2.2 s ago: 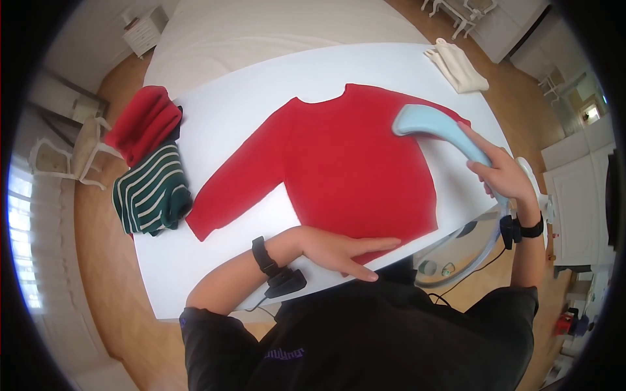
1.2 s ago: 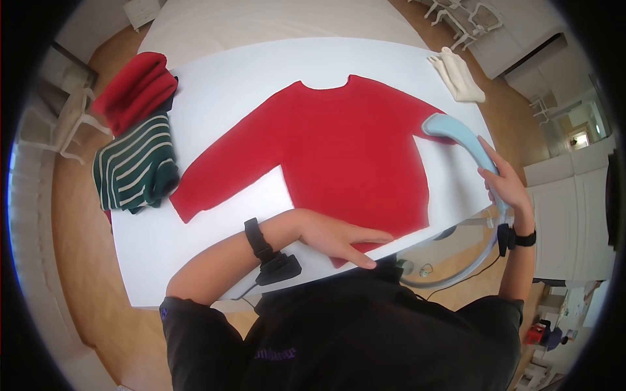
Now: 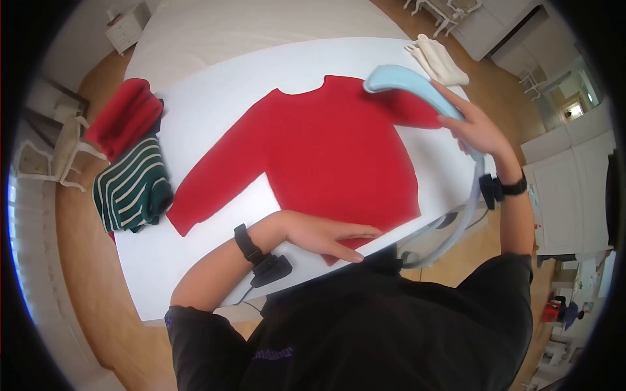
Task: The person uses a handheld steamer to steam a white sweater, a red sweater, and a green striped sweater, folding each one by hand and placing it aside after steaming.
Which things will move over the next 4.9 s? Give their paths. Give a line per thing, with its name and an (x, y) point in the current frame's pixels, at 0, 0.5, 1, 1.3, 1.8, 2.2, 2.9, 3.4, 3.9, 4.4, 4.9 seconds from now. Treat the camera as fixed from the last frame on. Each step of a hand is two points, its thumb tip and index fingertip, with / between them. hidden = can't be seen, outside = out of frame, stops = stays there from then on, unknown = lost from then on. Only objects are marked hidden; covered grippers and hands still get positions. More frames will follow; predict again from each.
light blue handheld steamer: (417, 85) (449, 106) (337, 134) (272, 120) (290, 107) (267, 108) (245, 125) (205, 178) (241, 149) (230, 125) (274, 69)
right hand: (444, 123)/(432, 86) (466, 138)/(462, 109) (402, 165)/(371, 120) (329, 138)/(297, 99) (352, 126)/(320, 88) (326, 123)/(298, 92) (306, 136)/(273, 102) (274, 176)/(230, 146) (328, 170)/(282, 122) (280, 136)/(250, 102) (317, 92)/(315, 60)

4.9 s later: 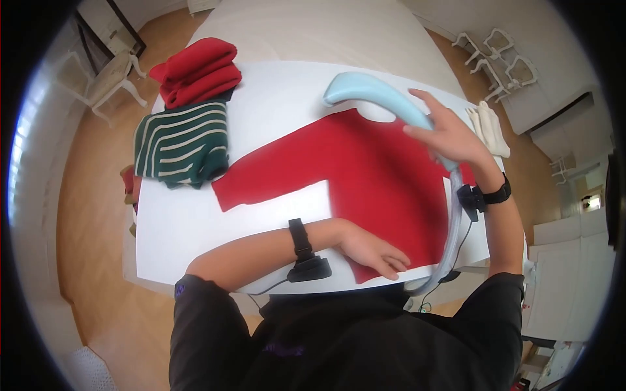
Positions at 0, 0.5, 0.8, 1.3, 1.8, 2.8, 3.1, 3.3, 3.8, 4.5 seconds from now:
light blue handheld steamer: (383, 95) (464, 87) (457, 91) (458, 94) (463, 101) stops
red sweater: (386, 188) (386, 188) (386, 188) (386, 188) (386, 188) (374, 195) (376, 199) (367, 202) (349, 202) (344, 205)
left hand: (397, 280)/(405, 263) (397, 275)/(404, 260) (397, 272)/(405, 258) (397, 272)/(403, 259) (300, 160)/(299, 134) (190, 177)/(187, 178) (259, 135)/(252, 129) (362, 166)/(369, 152) (380, 198)/(376, 169) (330, 173)/(297, 162)
right hand: (409, 129)/(410, 100) (469, 103)/(475, 104) (461, 105)/(466, 109) (461, 113)/(468, 114) (431, 164)/(434, 138) (416, 189)/(420, 159) (404, 198)/(407, 161) (404, 199)/(406, 161) (444, 162)/(447, 148) (466, 179)/(472, 174)

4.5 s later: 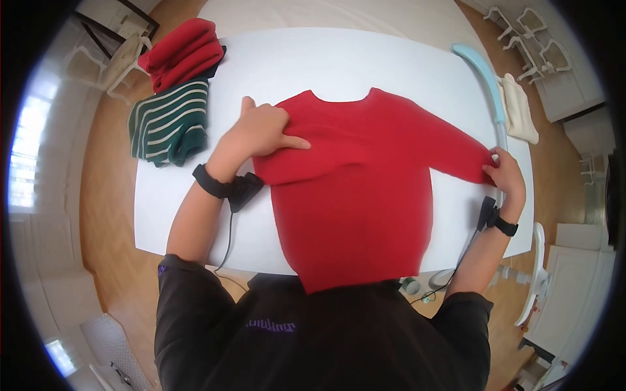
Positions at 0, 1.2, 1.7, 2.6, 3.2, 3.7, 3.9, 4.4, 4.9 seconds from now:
right hand: (482, 164)/(490, 158) (359, 148)/(358, 128) (362, 145)/(366, 122) (359, 162)/(361, 132) (362, 158)/(362, 134) (364, 160)/(362, 135) (365, 162)/(362, 137) (365, 163)/(364, 137) (363, 166)/(359, 134)

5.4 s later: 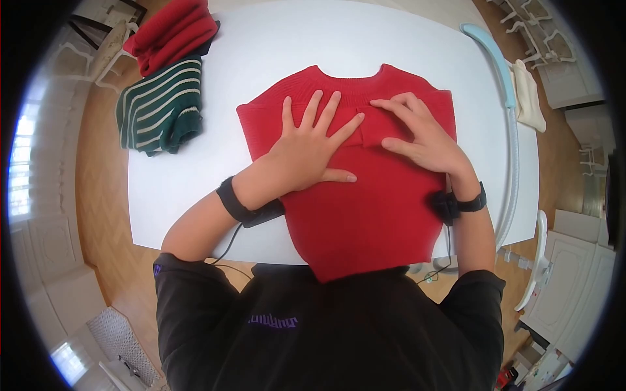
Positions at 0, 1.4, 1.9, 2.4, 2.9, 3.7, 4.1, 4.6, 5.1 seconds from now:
red sweater: (359, 164) (359, 164) (362, 156) (353, 97) (357, 103) (364, 107) (323, 100) (306, 104) (302, 122)
right hand: (384, 144)/(376, 105) (422, 266)/(409, 243) (455, 232)/(447, 224) (408, 52)/(403, 49) (397, 136)/(396, 95) (439, 102)/(451, 63) (272, 139)/(249, 117) (296, 190)/(280, 136) (332, 176)/(308, 140)

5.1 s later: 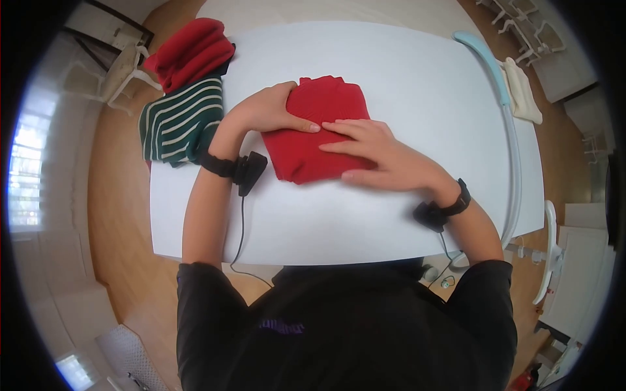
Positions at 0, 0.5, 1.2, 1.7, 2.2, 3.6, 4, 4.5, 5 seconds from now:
red sweater: (318, 132) (339, 138) (345, 142) (450, 129) (533, 151) (533, 145) stops
green striped sweater: (181, 122) (181, 122) (181, 122) (181, 122) (181, 122) (181, 122) (183, 124) (227, 124) (347, 139)
left hand: (316, 135)/(293, 100) (338, 134)/(346, 95) (347, 135)/(344, 101) (343, 103)/(334, 123) (342, 118)/(325, 128) (340, 127)/(322, 121) (204, 163)/(189, 119) (261, 146)/(258, 118) (390, 148)/(383, 138)
right hand: (348, 177)/(326, 145) (374, 137)/(359, 112) (374, 137)/(360, 119) (476, 132)/(470, 103) (549, 155)/(544, 151) (439, 137)/(436, 115) (420, 131)/(412, 126) (414, 140)/(409, 133) (402, 162)/(406, 116)

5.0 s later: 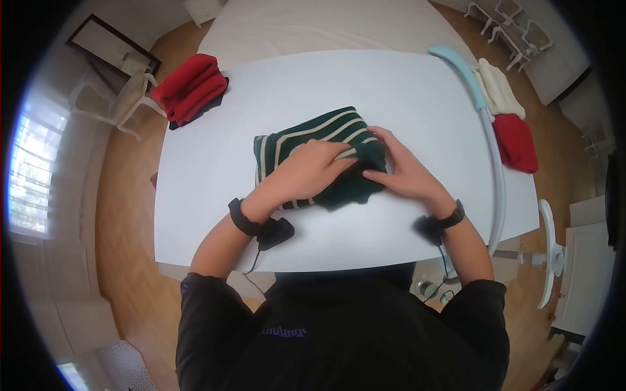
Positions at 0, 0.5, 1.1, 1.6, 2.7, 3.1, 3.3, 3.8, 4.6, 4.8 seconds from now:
green striped sweater: (318, 156) (353, 168) (297, 164) (324, 163) (306, 177) (309, 174) (310, 173) (314, 167) stops
left hand: (349, 160)/(347, 153) (341, 122)/(347, 131) (68, 184)/(75, 132) (262, 134)/(260, 106) (183, 160)/(183, 154) (180, 163)/(180, 164) (178, 162)/(171, 156) (312, 213)/(313, 158) (327, 156)/(317, 102) (327, 155)/(316, 101)
right hand: (368, 173)/(369, 131) (403, 143)/(390, 122) (555, 109)/(555, 76) (403, 130)/(406, 102) (441, 169)/(439, 165) (449, 134)/(453, 136) (443, 132)/(449, 129) (388, 160)/(385, 124) (385, 163)/(380, 122) (363, 200)/(348, 160)

